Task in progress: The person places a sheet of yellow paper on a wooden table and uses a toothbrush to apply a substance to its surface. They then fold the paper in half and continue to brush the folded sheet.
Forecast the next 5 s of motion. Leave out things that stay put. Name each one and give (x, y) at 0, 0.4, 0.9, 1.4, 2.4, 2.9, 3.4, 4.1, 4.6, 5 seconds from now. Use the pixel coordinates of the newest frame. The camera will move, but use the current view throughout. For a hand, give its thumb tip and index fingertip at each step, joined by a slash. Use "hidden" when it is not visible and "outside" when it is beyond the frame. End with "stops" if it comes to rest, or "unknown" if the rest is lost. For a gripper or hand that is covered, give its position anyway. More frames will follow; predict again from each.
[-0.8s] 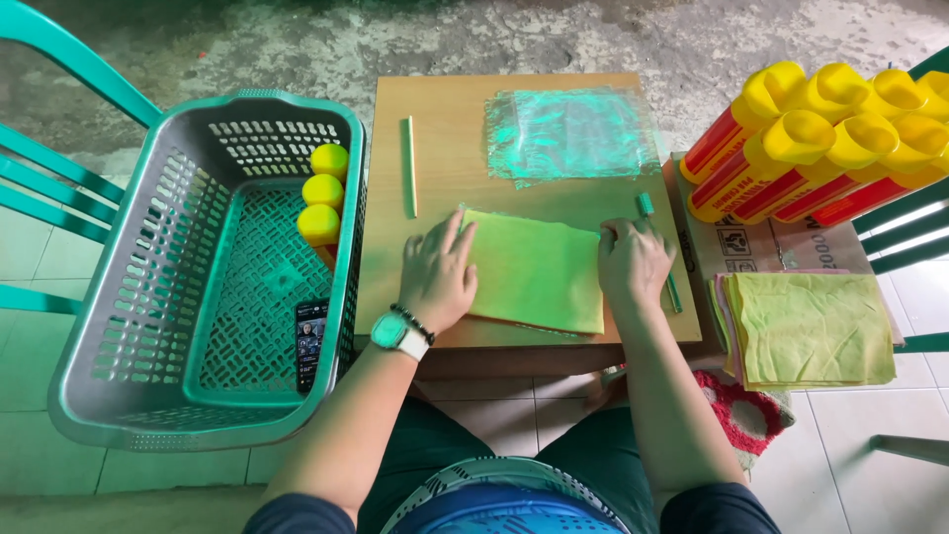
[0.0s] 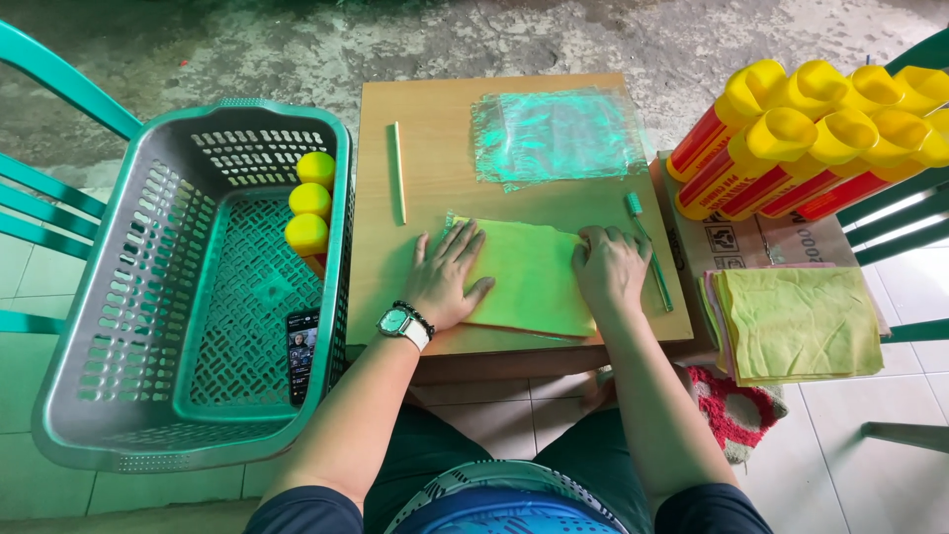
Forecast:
left hand: (499, 279)/(484, 235) (499, 282)/(482, 235) (495, 282)/(482, 235) (490, 291)/(476, 241) (537, 287)/(547, 243) (531, 280)/(532, 265) (532, 280)/(532, 262) (530, 283)/(536, 249) (457, 273)/(472, 234) (453, 285)/(459, 257)
right hand: (584, 247)/(583, 239) (581, 249)/(583, 241) (588, 239)/(594, 219) (511, 284)/(538, 237) (544, 272)/(542, 262) (570, 251)/(575, 245) (579, 255)/(584, 240) (594, 265)/(591, 246) (515, 304)/(542, 257) (640, 263)/(655, 244)

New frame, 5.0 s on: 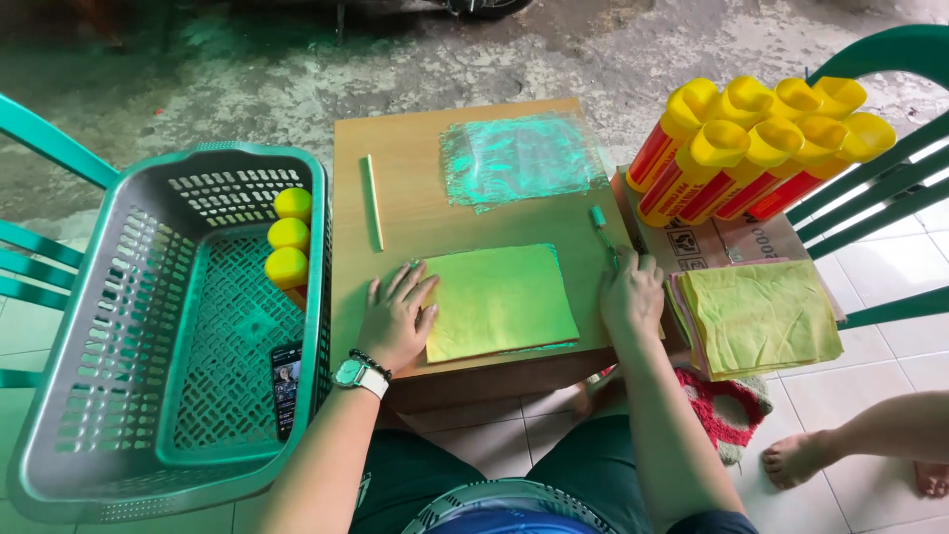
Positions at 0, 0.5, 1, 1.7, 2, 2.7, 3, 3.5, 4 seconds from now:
green toothbrush: (615, 258) (544, 257) (486, 300) (515, 309) (583, 314) (547, 236) (544, 251) (573, 291) (527, 320)
left hand: (433, 305)/(437, 278) (435, 304)/(432, 275) (436, 306)/(430, 270) (434, 310)/(428, 268) (433, 310)/(427, 269) (431, 310)/(427, 271) (442, 304)/(426, 268) (448, 313)/(430, 273) (450, 327)/(429, 272)
right hand: (611, 271)/(623, 253) (549, 273)/(551, 263) (503, 322)/(487, 303) (533, 345)/(517, 310) (588, 340)/(579, 302) (544, 255)/(554, 255) (519, 239)/(529, 225) (581, 324)/(576, 290) (554, 354)/(534, 323)

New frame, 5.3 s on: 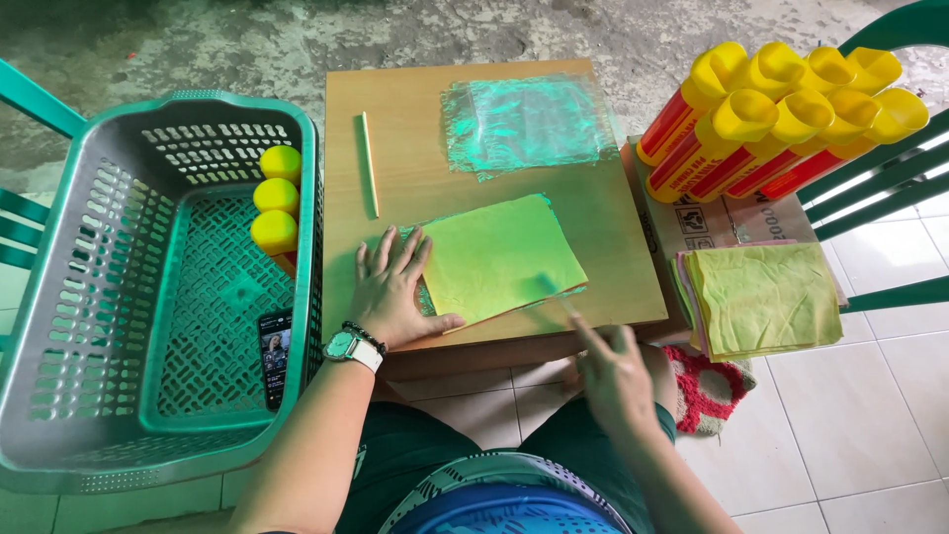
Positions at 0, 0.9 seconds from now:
green toothbrush: (572, 314) (559, 295)
right hand: (588, 360)/(576, 318) (573, 333)/(557, 296)

